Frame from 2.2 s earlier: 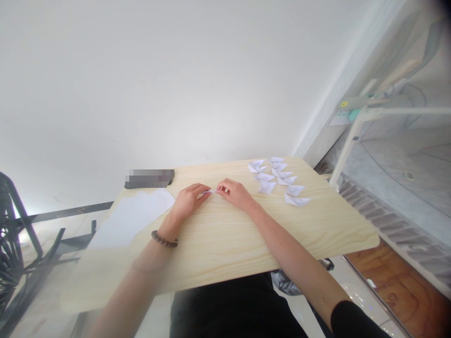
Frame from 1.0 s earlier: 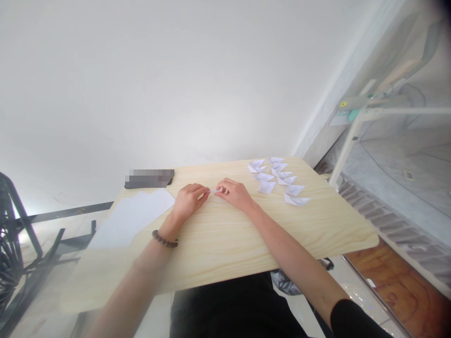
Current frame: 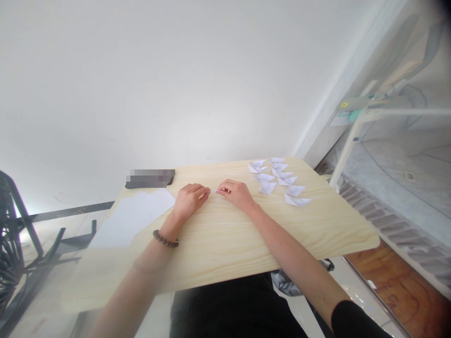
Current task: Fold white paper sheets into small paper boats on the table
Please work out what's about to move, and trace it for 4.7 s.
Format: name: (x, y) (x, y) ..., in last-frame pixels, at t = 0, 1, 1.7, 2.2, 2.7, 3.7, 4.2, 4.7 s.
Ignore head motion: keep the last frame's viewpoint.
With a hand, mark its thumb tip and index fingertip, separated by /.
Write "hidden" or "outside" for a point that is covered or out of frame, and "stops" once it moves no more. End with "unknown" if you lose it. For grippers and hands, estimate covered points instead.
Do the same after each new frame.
right hand: (219, 192)/(219, 193) (219, 192)/(218, 193) (216, 193)/(216, 193) (217, 191)/(218, 193) (217, 191)/(218, 198) (216, 194)/(219, 199) (214, 197)/(216, 199) (210, 201)/(215, 202)

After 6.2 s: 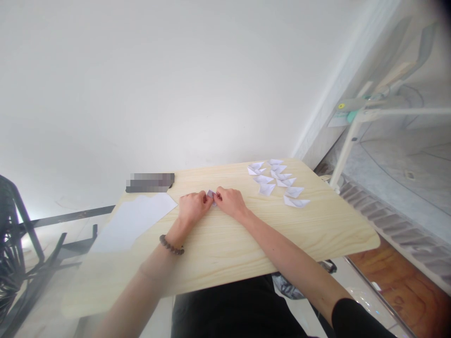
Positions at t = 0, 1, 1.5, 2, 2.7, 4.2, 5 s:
left hand: (210, 197)/(204, 203) (208, 194)/(203, 201) (208, 196)/(207, 195) (207, 194)/(211, 193) (210, 197)/(210, 195) (214, 201)/(212, 199) (214, 200)/(213, 202)
right hand: (215, 194)/(219, 197) (215, 194)/(217, 196) (217, 192)/(212, 191) (217, 193)/(211, 192) stops

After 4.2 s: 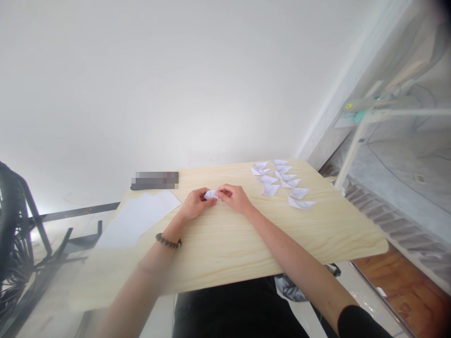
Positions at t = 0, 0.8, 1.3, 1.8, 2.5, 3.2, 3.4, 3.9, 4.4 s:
left hand: (217, 200)/(215, 198) (217, 199)/(217, 201) (218, 202)/(217, 200) (215, 194)/(216, 194) (211, 191)/(212, 195) stops
right hand: (218, 194)/(217, 195) (219, 193)/(218, 193) (220, 192)/(219, 194) (221, 190)/(220, 191) (218, 193)/(219, 195) (216, 195)/(219, 197) (216, 196)/(220, 201) (216, 201)/(222, 206) (217, 200)/(221, 205)

